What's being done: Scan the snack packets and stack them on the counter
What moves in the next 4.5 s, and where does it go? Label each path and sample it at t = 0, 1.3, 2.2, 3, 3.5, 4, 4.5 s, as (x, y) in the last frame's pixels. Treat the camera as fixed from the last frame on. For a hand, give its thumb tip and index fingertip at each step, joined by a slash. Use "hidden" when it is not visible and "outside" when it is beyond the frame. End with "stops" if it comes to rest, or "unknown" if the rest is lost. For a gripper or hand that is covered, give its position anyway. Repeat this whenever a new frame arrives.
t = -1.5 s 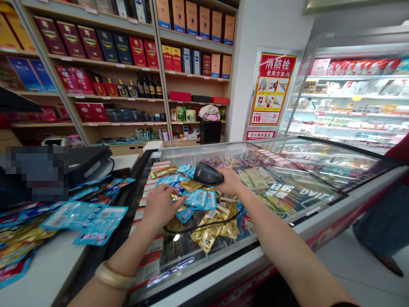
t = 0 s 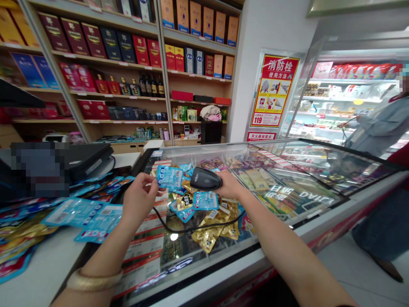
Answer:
black barcode scanner: (205, 179) (209, 178) (207, 176) (202, 183) (201, 188) (200, 187) (204, 184)
blue snack packet: hidden hidden (179, 190) (163, 186) (165, 189) (164, 189) (58, 184)
left hand: (159, 181)/(153, 183) (57, 183)/(51, 180) (180, 193)/(179, 187) (149, 180)/(152, 181) (152, 180)/(156, 179) (153, 181)/(155, 180) (75, 187)/(70, 177)

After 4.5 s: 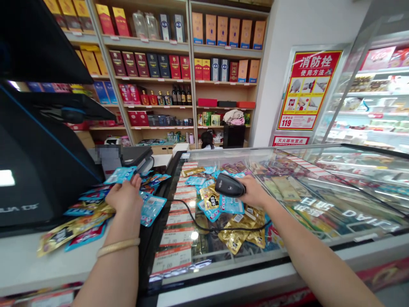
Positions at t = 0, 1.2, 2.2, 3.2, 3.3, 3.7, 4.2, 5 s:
black barcode scanner: (229, 186) (233, 178) (235, 174) (232, 175) stops
gold snack packet: (210, 199) (209, 198) (197, 167) (199, 168) (198, 169) (140, 156) (129, 166) (109, 184)
left hand: (131, 179)/(128, 170) (208, 205)/(205, 192) (196, 182)/(197, 180) (198, 184)/(201, 183) (198, 184)/(200, 182) (154, 168)/(148, 160) (120, 177)/(117, 179) unknown
right hand: (235, 195)/(232, 192) (238, 189)/(235, 185) (236, 186)/(233, 180) (234, 187)/(230, 180) (234, 188)/(231, 182) (236, 187)/(233, 181) (237, 187)/(235, 184) (236, 188)/(237, 185)

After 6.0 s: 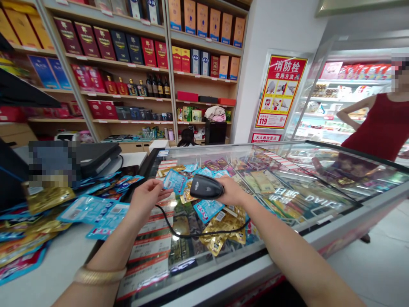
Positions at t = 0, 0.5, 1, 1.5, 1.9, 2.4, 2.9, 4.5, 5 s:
black barcode scanner: (206, 187) (206, 187) (212, 181) (213, 179) (215, 175) (215, 174) (218, 171) hidden (212, 179)
blue snack packet: (176, 182) (176, 182) (122, 165) (65, 182) hidden hidden hidden hidden hidden
long gold snack packet: (194, 196) (194, 196) (194, 196) (194, 196) (194, 196) (196, 195) (188, 189) (128, 182) (96, 185)
left hand: (167, 183)/(162, 185) (167, 183)/(162, 186) (113, 174)/(109, 176) (49, 184)/(27, 189) (134, 176)/(128, 174) (185, 204)/(190, 192) (175, 190)/(175, 195) (107, 187)/(110, 187) unknown
right hand: (209, 198)/(208, 194) (209, 197)/(209, 194) (213, 193)/(211, 190) (212, 192)/(211, 187) (216, 187)/(214, 182) (218, 185)/(215, 179) (221, 182)/(219, 179) unknown

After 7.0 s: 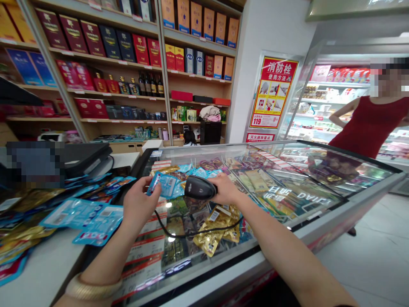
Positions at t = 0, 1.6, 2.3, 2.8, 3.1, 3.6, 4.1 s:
black barcode scanner: (199, 188) (206, 182) (208, 174) (210, 173) (211, 173) (213, 173) (206, 180)
blue snack packet: (166, 185) (24, 189) hidden hidden hidden hidden hidden
gold snack packet: (209, 237) (209, 237) (209, 237) (212, 222) (201, 208) (178, 185) (174, 183)
left hand: (160, 184)/(157, 181) (8, 195)/(1, 197) (205, 236)/(200, 236) (203, 232)/(200, 223) (190, 216)/(192, 206) (176, 187)/(166, 185) (176, 185)/(165, 185)
right hand: (204, 199)/(207, 193) (208, 192)/(208, 187) (212, 184)/(213, 179) (214, 183)/(213, 176) (215, 183)/(213, 176) (215, 183)/(213, 174) (208, 192)/(211, 186)

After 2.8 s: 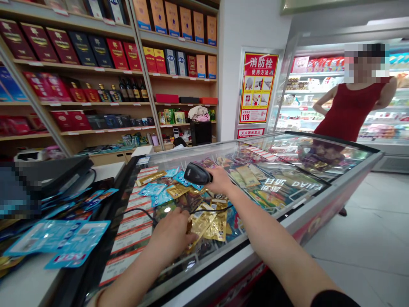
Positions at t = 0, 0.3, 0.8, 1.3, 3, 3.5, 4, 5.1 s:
black barcode scanner: (197, 175) (199, 175) (200, 175) (193, 183) (210, 163) (223, 156) (219, 158) (183, 191)
gold snack packet: (201, 225) (190, 213) (162, 192) (158, 190) hidden hidden hidden outside
gold snack packet: (217, 222) (217, 222) (217, 222) (217, 222) (217, 222) (218, 217) (189, 221) (140, 193)
left hand: (192, 236)/(189, 227) (178, 221)/(180, 211) (159, 195)/(151, 194) (160, 192)/(149, 193) (133, 194)/(133, 185) (220, 223)/(205, 218) (186, 224)/(182, 217) (145, 200)/(137, 202)
right hand: (202, 184)/(201, 178) (203, 184)/(201, 178) (203, 184)/(201, 176) (196, 194)/(199, 189) (215, 173)/(214, 167) (223, 166)/(224, 161) (219, 168)/(220, 164) (186, 204)/(187, 197)

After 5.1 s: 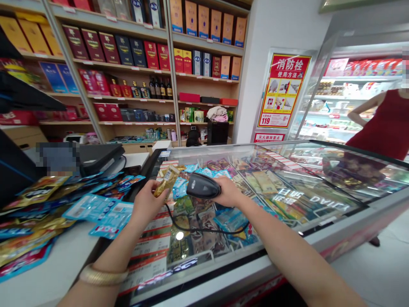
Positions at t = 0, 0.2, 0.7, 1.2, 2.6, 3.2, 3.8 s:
black barcode scanner: (203, 186) (203, 185) (204, 185) (223, 169) (224, 167) (220, 171) (211, 179)
gold snack packet: (166, 182) (166, 181) (165, 183) (101, 169) hidden hidden hidden
blue snack packet: (174, 181) (174, 181) (174, 181) (174, 181) (173, 182) (168, 171) (174, 171)
left hand: (168, 189)/(161, 189) (168, 189)/(161, 189) (169, 189)/(161, 190) (97, 178)/(93, 176) (173, 180)/(164, 182) (166, 173)/(161, 171) (175, 172)/(169, 171)
right hand: (204, 199)/(206, 193) (204, 199)/(205, 192) (203, 198)/(205, 192) (225, 178)/(225, 174) (228, 177)/(228, 173) (222, 181)/(223, 179) (210, 191)/(212, 184)

